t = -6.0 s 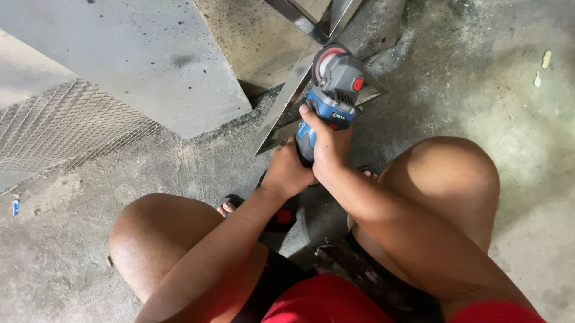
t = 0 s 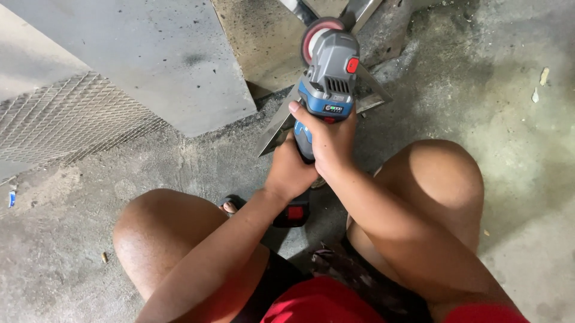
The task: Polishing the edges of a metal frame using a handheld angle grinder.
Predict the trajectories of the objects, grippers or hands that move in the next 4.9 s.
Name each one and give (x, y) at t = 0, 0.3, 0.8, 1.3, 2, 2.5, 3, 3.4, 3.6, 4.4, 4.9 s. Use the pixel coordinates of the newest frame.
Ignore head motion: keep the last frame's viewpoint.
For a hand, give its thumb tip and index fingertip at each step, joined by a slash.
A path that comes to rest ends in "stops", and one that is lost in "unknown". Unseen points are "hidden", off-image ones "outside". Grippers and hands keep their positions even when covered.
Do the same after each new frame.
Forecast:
blue and gray cordless angle grinder: (327, 98) (319, 91) (316, 95) (306, 90) (309, 93) (317, 92) (305, 82) (319, 91) (318, 91) (310, 88) (306, 88)
left hand: (330, 159)/(303, 135) (331, 154)/(303, 132) (330, 153)/(301, 135) (329, 147)/(299, 128) (331, 149)/(303, 135) (331, 153)/(300, 128) (326, 143)/(298, 127) (327, 166)/(304, 143) (328, 166)/(304, 141) (327, 160)/(301, 135) (325, 156)/(301, 134)
right hand: (284, 102)/(321, 89) (273, 99)/(311, 79) (275, 107)/(307, 88) (260, 106)/(298, 78) (264, 106)/(304, 83) (271, 100)/(310, 84) (257, 97)/(289, 74) (280, 106)/(302, 87) (281, 106)/(302, 86) (271, 105)/(304, 77) (270, 103)/(301, 76)

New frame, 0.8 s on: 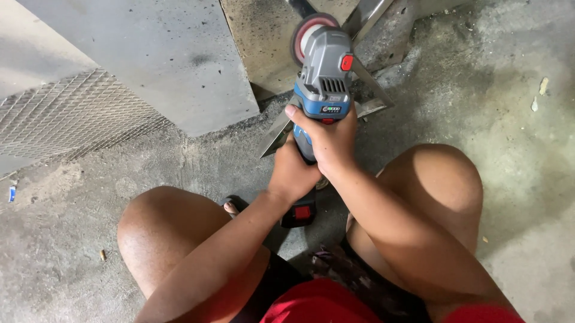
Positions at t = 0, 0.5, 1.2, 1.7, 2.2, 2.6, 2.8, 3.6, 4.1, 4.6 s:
blue and gray cordless angle grinder: (323, 100) (313, 94) (316, 97) (323, 96) (313, 86) (325, 96) (325, 95) (317, 92) (314, 92) (312, 88)
left hand: (334, 156)/(306, 138) (334, 150)/(303, 131) (335, 152)/(307, 138) (336, 156)/(305, 131) (331, 146)/(303, 130) (332, 169)/(308, 146) (333, 169)/(308, 144) (331, 162)/(306, 138) (329, 159)/(306, 136) (328, 152)/(302, 132)
right hand: (283, 110)/(314, 92) (269, 107)/(306, 82) (273, 108)/(312, 87) (280, 102)/(317, 88) (267, 98)/(299, 77) (289, 108)/(310, 91) (289, 108)/(311, 89) (280, 106)/(312, 81) (279, 105)/(309, 80) (277, 104)/(307, 74)

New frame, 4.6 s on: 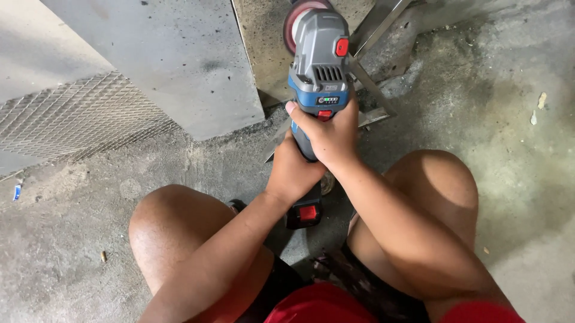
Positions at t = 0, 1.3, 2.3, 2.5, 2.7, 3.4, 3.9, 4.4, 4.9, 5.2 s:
blue and gray cordless angle grinder: (320, 93) (322, 103) (341, 118) (344, 122) stops
left hand: (334, 155)/(308, 136) (336, 164)/(309, 144) (340, 177)/(316, 151) (339, 177)/(318, 152) (338, 177)/(317, 152) (332, 177)/(316, 154) stops
right hand: (286, 107)/(316, 80) (288, 119)/(314, 91) (316, 124)/(333, 121) (320, 124)/(337, 123) (324, 124)/(340, 123) (324, 120)/(340, 118) (322, 119)/(340, 117) (324, 114)/(344, 113) (319, 112)/(346, 110) (325, 113)/(348, 114)

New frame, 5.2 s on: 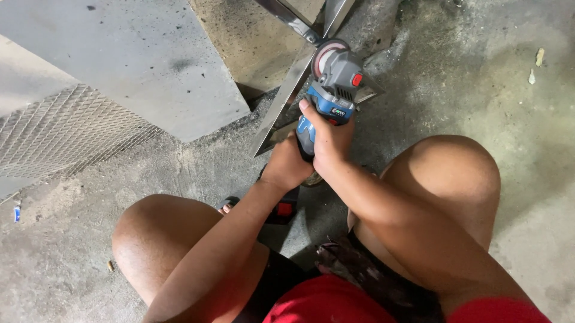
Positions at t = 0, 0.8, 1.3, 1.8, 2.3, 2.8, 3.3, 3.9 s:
right hand: (301, 98)/(328, 96) (294, 103)/(325, 97) (293, 102)/(321, 97) (291, 107)/(317, 98) (291, 105)/(316, 99) (293, 101)/(317, 97) (291, 100)/(316, 93) (287, 99)/(313, 91)

